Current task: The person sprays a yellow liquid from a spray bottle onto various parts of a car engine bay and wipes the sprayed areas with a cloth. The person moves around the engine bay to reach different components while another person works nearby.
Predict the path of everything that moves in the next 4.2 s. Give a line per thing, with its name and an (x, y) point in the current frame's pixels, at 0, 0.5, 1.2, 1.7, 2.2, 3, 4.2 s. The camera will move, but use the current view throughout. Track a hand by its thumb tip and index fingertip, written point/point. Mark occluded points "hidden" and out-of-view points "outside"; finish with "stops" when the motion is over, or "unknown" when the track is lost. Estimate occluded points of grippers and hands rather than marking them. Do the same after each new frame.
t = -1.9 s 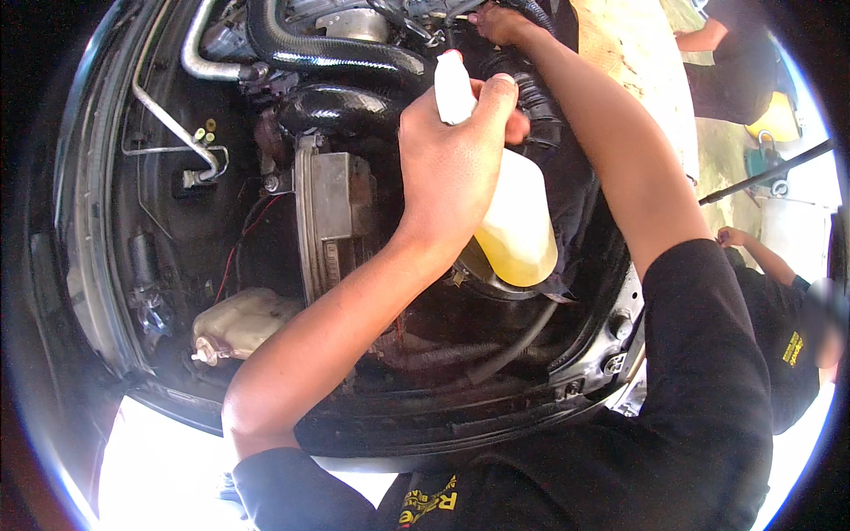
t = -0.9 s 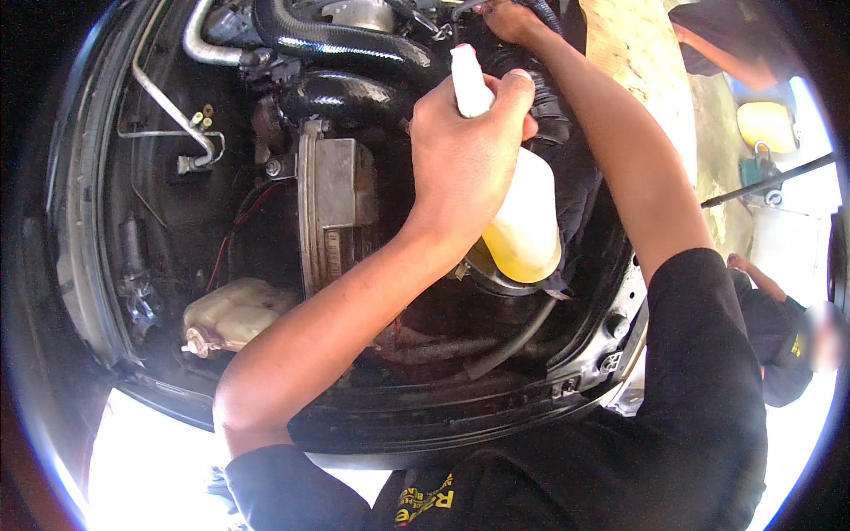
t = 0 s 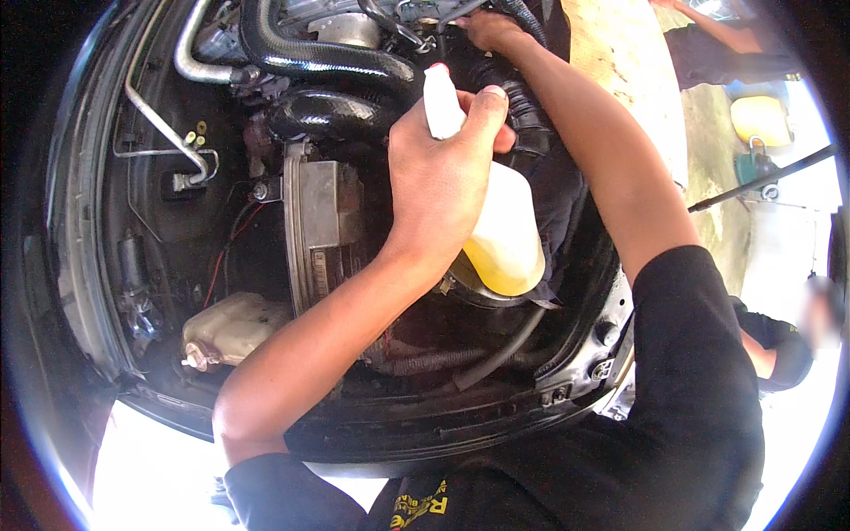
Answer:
spray bottle with yellow liquid: (494, 210) (512, 210) (504, 199) (503, 188) (494, 177) (477, 78) (471, 74)
small paintbrush with red and pale handle: (452, 21) (487, 23) outside (587, 159) (534, 65) hidden hidden
left hand: (496, 91)/(490, 122) (537, 92)/(533, 113) (525, 105)/(523, 106) (539, 102)/(513, 99) (567, 56)/(533, 61) (513, 0)/(488, 27) (492, 9)/(473, 13)
right hand: (462, 19)/(475, 13) (496, 34)/(507, 40) (669, 20)/(669, 11) (602, 191)/(595, 160) (536, 80)/(521, 88) (448, 20)/(467, 26) (519, 6)/(514, 6)

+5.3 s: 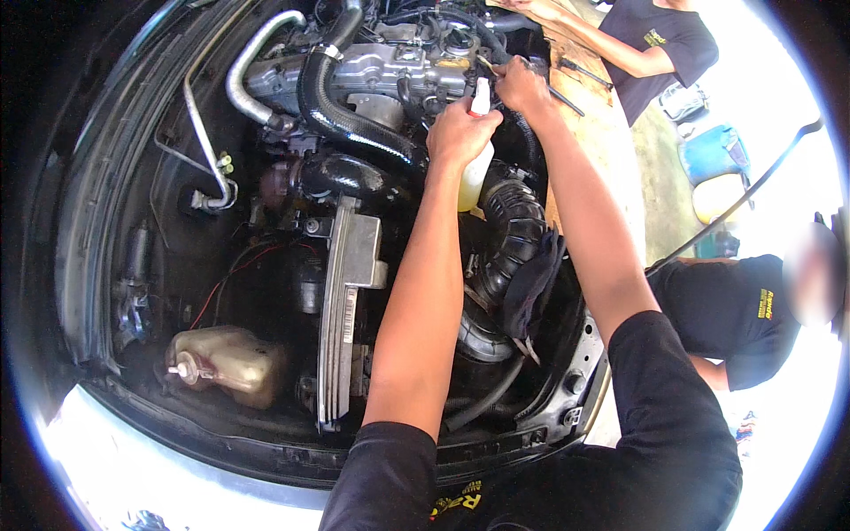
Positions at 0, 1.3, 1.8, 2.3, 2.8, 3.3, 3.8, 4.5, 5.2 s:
spray bottle with yellow liquid: (475, 159) (466, 158) (452, 157) (456, 174) (455, 166) (451, 159) (425, 125) outside outside
small paintbrush with red and pale handle: (491, 69) (481, 67) (525, 89) (529, 93) (524, 95) (518, 97) (504, 89) (648, 411) (669, 394)
left hand: (495, 118)/(482, 112) (480, 107)/(470, 109) (460, 99)/(457, 109) (466, 101)/(469, 111) (462, 92)/(464, 106) (466, 91)/(465, 103) outside unknown
right hand: (497, 79)/(506, 68) (494, 75)/(488, 69) (530, 101)/(529, 99) (534, 105)/(534, 107) (529, 107)/(528, 108) (527, 108)/(523, 104) (516, 109)/(510, 94) (653, 428)/(654, 399) (667, 407)/(672, 388)

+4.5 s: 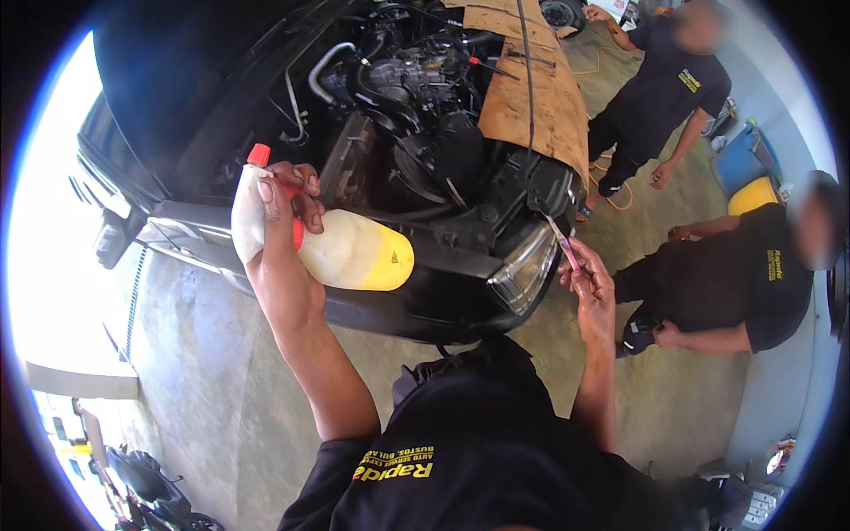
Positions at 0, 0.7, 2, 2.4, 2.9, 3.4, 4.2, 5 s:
spray bottle with yellow liquid: (340, 247) (499, 336) (605, 124) (557, 86) (547, 94) (544, 90) (552, 106) (510, 95)
small paintbrush with red and pale handle: (564, 246) (620, 273) (660, 163) (650, 117) (600, 63) (518, 58) (461, 49) (498, 24)
black detailing brush with red collar: (486, 66) (486, 66) (486, 66) (486, 66) (486, 66) (486, 66) (470, 39) (510, 17)
left hand: (266, 175)/(294, 178) (469, 281)/(472, 284) (593, 94)/(585, 104) (545, 53)/(534, 62) (535, 77)/(526, 73) (531, 82)/(515, 75) (547, 101)/(531, 99) (486, 70)/(480, 78)
right hand: (576, 266)/(573, 240) (625, 292)/(624, 268) (670, 171)/(664, 166) (658, 124)/(654, 126) (611, 65)/(604, 62) (526, 60)/(522, 54) (474, 48)/(464, 49) (506, 21)/(499, 20)

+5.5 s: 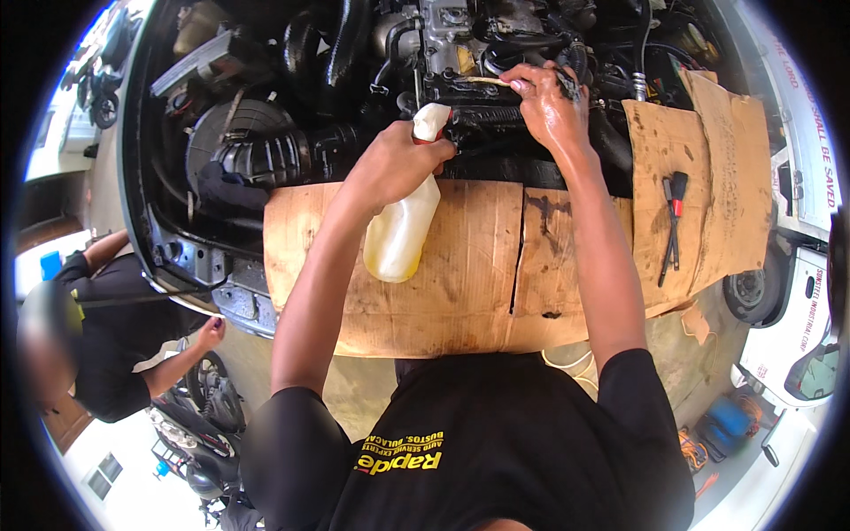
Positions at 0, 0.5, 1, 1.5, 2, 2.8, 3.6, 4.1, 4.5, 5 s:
spray bottle with yellow liquid: (405, 215) (417, 198) (431, 199) (448, 224) (469, 222) (429, 209) (432, 219) (426, 212) (436, 215) (432, 216)
small paintbrush with red and pale handle: (494, 81) (511, 82) (492, 81) (482, 77) (465, 70) (501, 67) (511, 80) (472, 93) (466, 91) (492, 117)
left hand: (448, 146)/(431, 158) (460, 129)/(449, 133) (480, 130)/(470, 133) (520, 144)/(500, 127) (544, 135)/(511, 113) (476, 128)/(460, 120) (464, 130)/(463, 129) (422, 135)/(435, 134) (431, 139)/(442, 135) (427, 143)/(441, 138)
right hand: (514, 82)/(508, 77) (541, 81)/(533, 79) (533, 90)/(517, 79) (494, 90)/(488, 68) (478, 94)/(474, 62) (512, 64)/(518, 54) (526, 80)/(537, 82) (492, 78)/(484, 83) (482, 88)/(489, 82) (498, 116)/(506, 116)

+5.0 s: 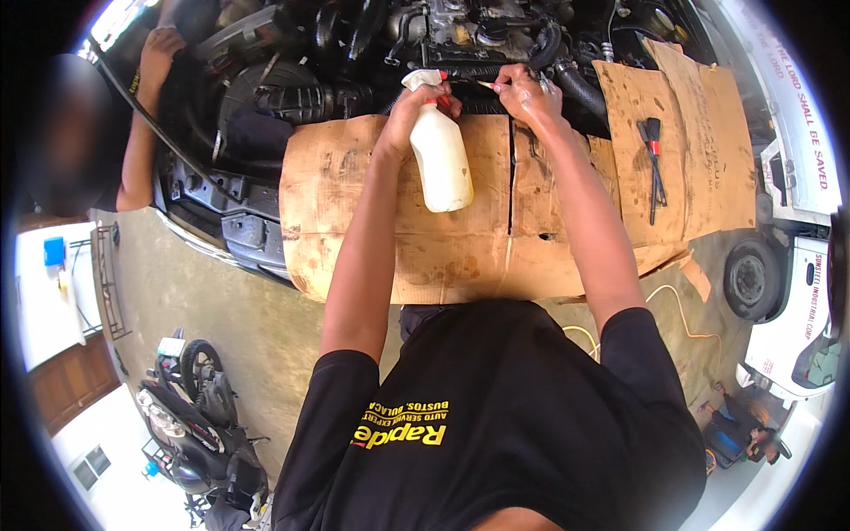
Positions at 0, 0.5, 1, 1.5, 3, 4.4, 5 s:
spray bottle with yellow liquid: (438, 151) (448, 145) (432, 151) (438, 152) (446, 105) (439, 100) (449, 106)
small paintbrush with red and pale handle: (491, 85) (514, 82) (482, 82) (511, 86) stops
left hand: (437, 89)/(448, 88) (445, 83)/(458, 83) (426, 88)/(439, 85) (434, 88)/(447, 84) (519, 39)/(491, 67) (486, 7)/(458, 36) (492, 9)/(465, 42)
right hand: (496, 83)/(503, 85) (518, 81)/(522, 82) (486, 81)/(495, 80) (517, 76)/(523, 82) (529, 98)/(532, 90) (517, 92)/(521, 90) (523, 95)/(529, 92)

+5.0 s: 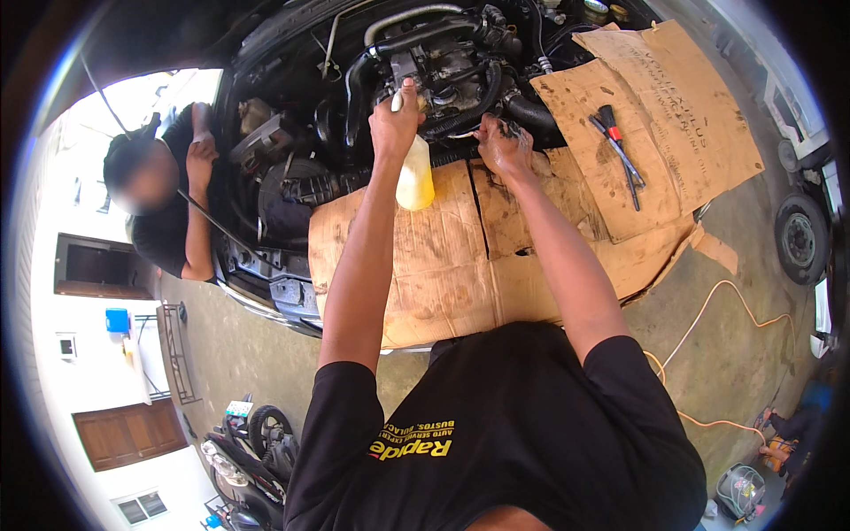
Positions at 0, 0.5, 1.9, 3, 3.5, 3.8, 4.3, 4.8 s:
spray bottle with yellow liquid: (414, 167) (418, 168) (420, 169) (432, 174) (432, 170) (432, 171) (434, 172) (437, 181)
left hand: (413, 79)/(413, 112) (421, 83)/(420, 114) (425, 89)/(416, 105) (458, 103)/(440, 111) (451, 96)/(434, 105) (449, 97)/(435, 104) (453, 99)/(437, 108) (457, 107)/(443, 122)

